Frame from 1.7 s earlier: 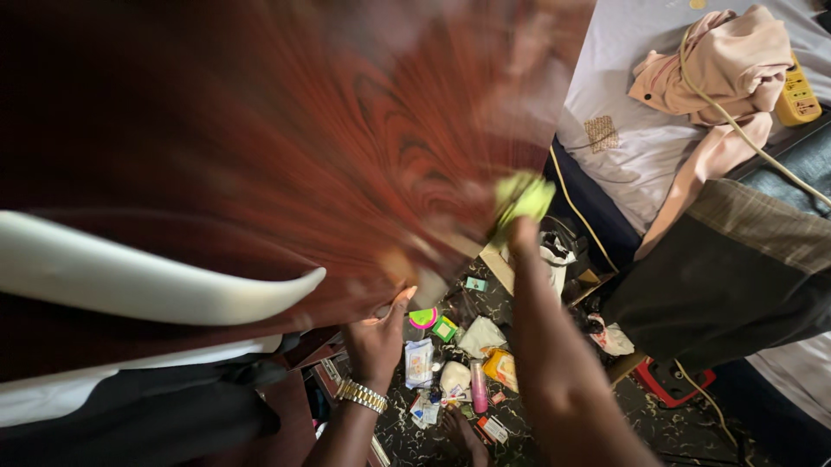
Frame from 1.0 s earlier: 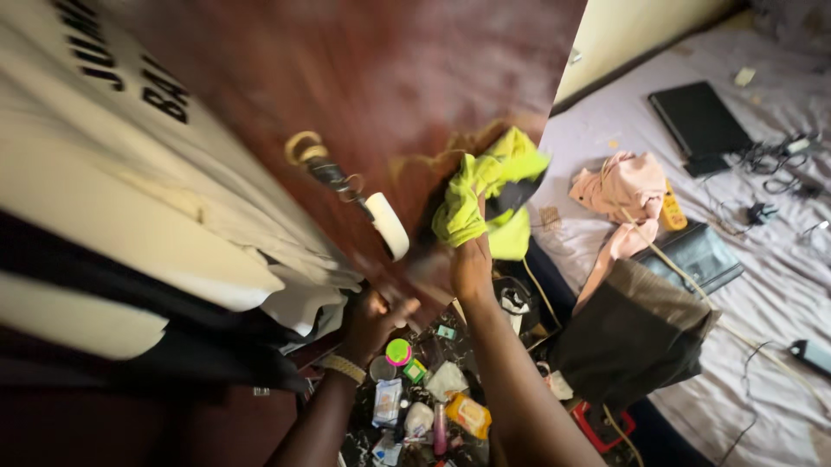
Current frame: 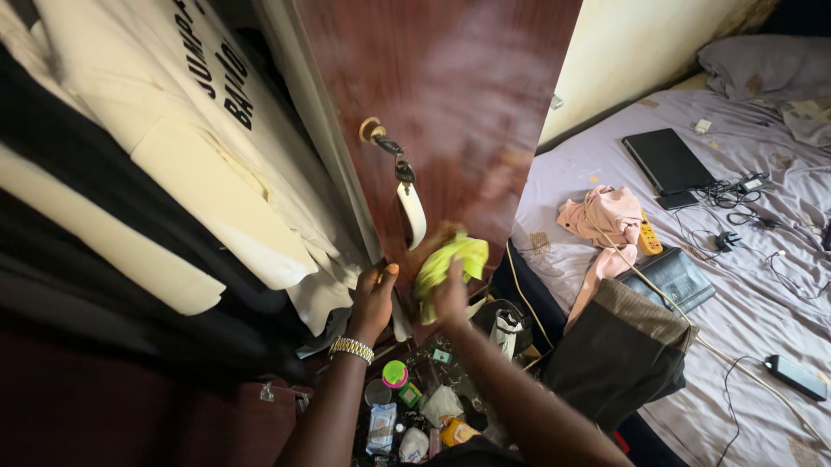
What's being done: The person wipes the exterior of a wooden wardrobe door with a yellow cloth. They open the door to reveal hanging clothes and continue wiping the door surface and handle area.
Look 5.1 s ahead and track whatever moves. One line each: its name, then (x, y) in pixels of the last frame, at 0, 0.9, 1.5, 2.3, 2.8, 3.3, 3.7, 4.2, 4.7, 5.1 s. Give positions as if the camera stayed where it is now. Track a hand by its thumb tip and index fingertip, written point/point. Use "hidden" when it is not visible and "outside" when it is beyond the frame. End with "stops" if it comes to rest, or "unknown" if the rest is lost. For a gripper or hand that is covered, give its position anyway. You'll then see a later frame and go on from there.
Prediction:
yellow-green cloth: (449, 266) (414, 283) (382, 182) (440, 178) (433, 286) (479, 196) (459, 209) (490, 212) (557, 7) (435, 100)
left hand: (396, 265)/(400, 276) (379, 237)/(383, 240) (371, 243)/(387, 241) (398, 235)/(390, 243) (397, 235)/(391, 243) (395, 236)/(389, 244) (395, 242)/(392, 241) (396, 242)/(390, 246) (393, 244)/(389, 249) (388, 245)/(384, 250)
right hand: (442, 279)/(457, 249) (427, 292)/(423, 259) (383, 233)/(385, 179) (455, 177)/(439, 138) (450, 259)/(458, 232) (453, 221)/(470, 183) (457, 212)/(462, 184) (473, 231)/(480, 213) (511, 34)/outside (385, 160)/(339, 80)

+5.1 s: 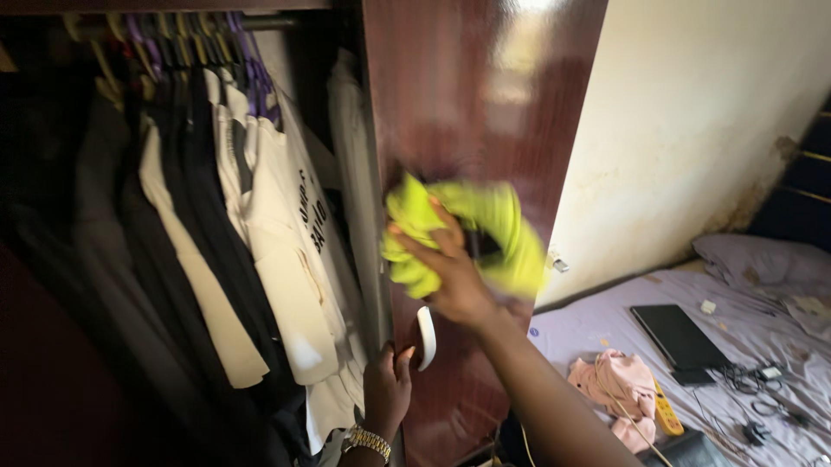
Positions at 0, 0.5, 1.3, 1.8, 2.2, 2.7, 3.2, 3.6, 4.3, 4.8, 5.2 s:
yellow-green cloth: (461, 237) (465, 86) (576, 169) (504, 214) (472, 149) (469, 257) (435, 107) (418, 102) (559, 73) (548, 233) (508, 322)
left hand: (409, 349)/(404, 353) (407, 352)/(403, 355) (396, 349)/(396, 348) (400, 347)/(398, 350) (396, 351)/(394, 351) (395, 349)/(393, 352) (392, 352)/(391, 350) (392, 349)/(392, 346) (391, 348)/(390, 348) (394, 345)/(391, 348) (403, 348)/(402, 346)
right hand: (421, 273)/(402, 219) (423, 133)/(403, 38) (555, 162)/(577, 124) (470, 230)/(492, 181) (427, 197)/(420, 118) (447, 288)/(458, 222) (397, 161)/(369, 67) (390, 163)/(349, 67) (537, 70)/outside (542, 211)/(575, 186) (495, 316)/(523, 290)

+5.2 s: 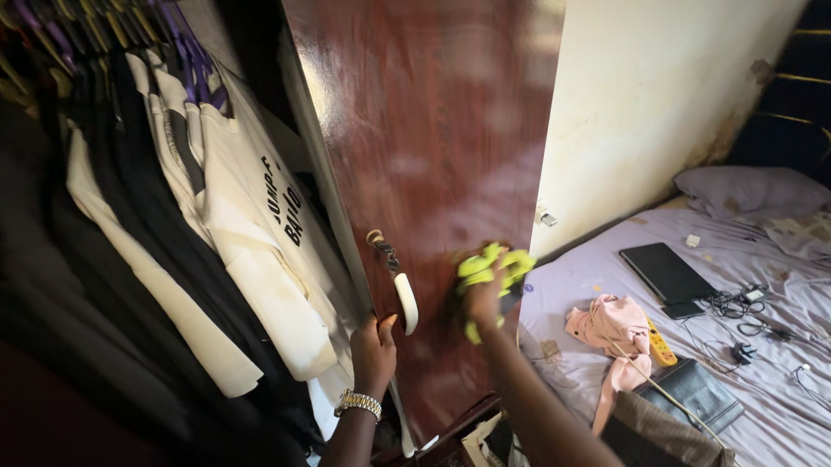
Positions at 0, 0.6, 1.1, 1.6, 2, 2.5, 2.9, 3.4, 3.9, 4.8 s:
yellow-green cloth: (493, 276) (424, 49) (402, 185) outside outside (521, 184) (478, 300) (381, 125) outside (446, 54)
red-brown wooden wardrobe door with white handle: (444, 214) (438, 210) (439, 211) (435, 215) (436, 215) (428, 208) (445, 212) (444, 211) stops
left hand: (390, 318)/(390, 316) (384, 323)/(384, 323) (385, 320)/(382, 322) (375, 322)/(373, 316) (377, 326)/(373, 322) (380, 319)/(378, 318) stops
right hand: (480, 272)/(504, 242) (391, 100)/outside (383, 222)/(335, 156) (379, 31)/outside outside (523, 163)/(532, 144) (481, 272)/(484, 259) (357, 200)/(328, 121) (374, 19)/outside (423, 60)/outside

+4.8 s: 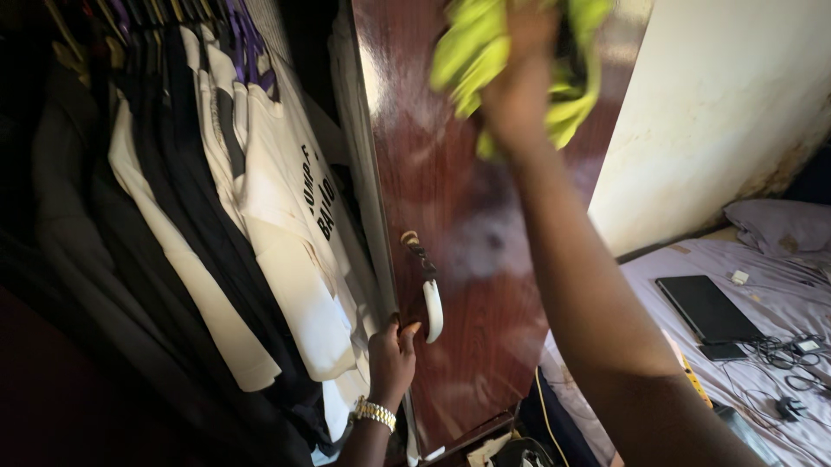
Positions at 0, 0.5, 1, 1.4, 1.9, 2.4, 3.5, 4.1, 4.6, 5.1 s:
yellow-green cloth: (517, 62) (472, 181) (563, 103) (463, 99) (535, 69) (433, 47) (510, 131) outside (485, 196) (521, 153)
right hand: (491, 66)/(510, 3) (436, 211)/(450, 141) (518, 116)/(576, 53) (420, 148)/(487, 37) (516, 73)/(560, 12) (417, 128)/(389, 9) (461, 143)/(510, 80) outside (456, 214)/(474, 168) (479, 164)/(534, 116)

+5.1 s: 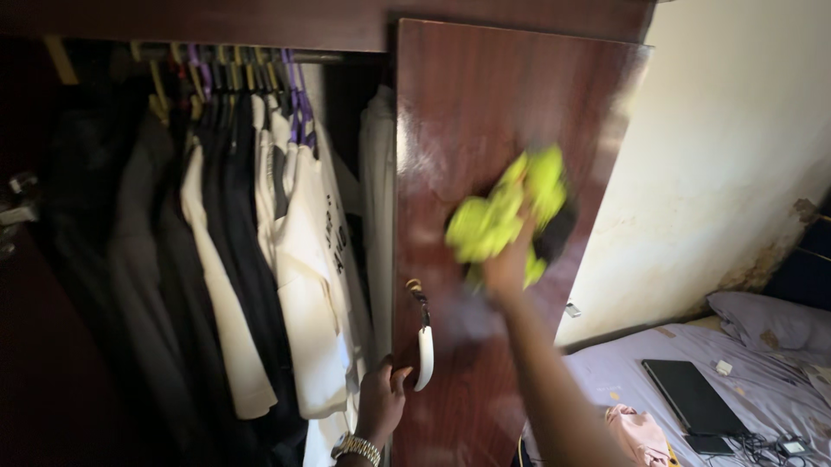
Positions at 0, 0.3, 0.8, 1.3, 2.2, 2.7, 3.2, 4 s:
yellow-green cloth: (512, 218) (426, 218) (454, 260) (494, 95) (585, 239) (495, 295) (606, 158) (522, 149)
right hand: (476, 224)/(524, 189) (410, 249)/(416, 200) (424, 275)/(447, 230) (459, 95)/(475, 58) (564, 246)/(559, 237) (481, 302)/(496, 278) (580, 169)/(582, 153) (495, 177)/(509, 146)

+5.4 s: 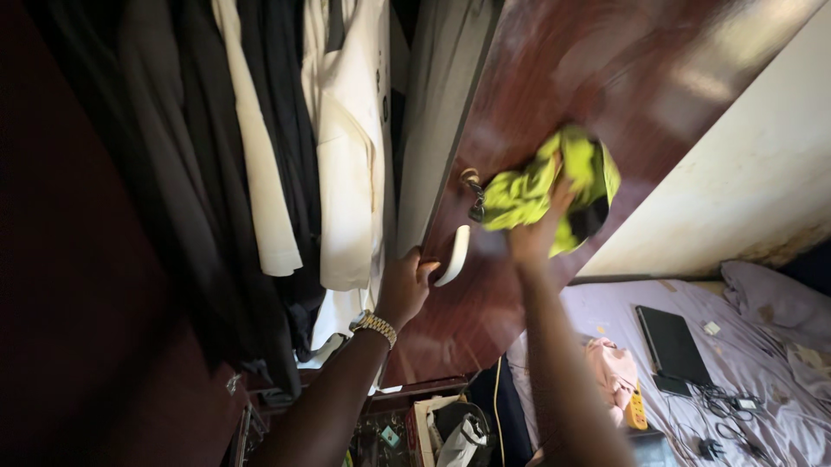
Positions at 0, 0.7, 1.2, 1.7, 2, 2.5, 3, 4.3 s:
yellow-green cloth: (553, 192) (466, 244) (507, 184) (518, 217) (553, 120) (585, 168) (505, 112) (489, 253)
red-brown wooden wardrobe door with white handle: (539, 182) (529, 179) (531, 192) (542, 188) (538, 185) (541, 188) (540, 190) (510, 247)
left hand: (432, 263)/(428, 263) (425, 275)/(430, 264) (427, 270)/(422, 266) (426, 271)/(423, 258) (423, 275)/(424, 268) (420, 276)/(423, 270) (419, 271)/(421, 266) (441, 280)/(448, 267)
right hand: (507, 201)/(537, 166) (435, 269)/(454, 224) (475, 228)/(472, 169) (496, 242)/(492, 200) (492, 148)/(514, 92) (537, 175)/(565, 127) (463, 159)/(477, 86) (467, 252)/(498, 226)

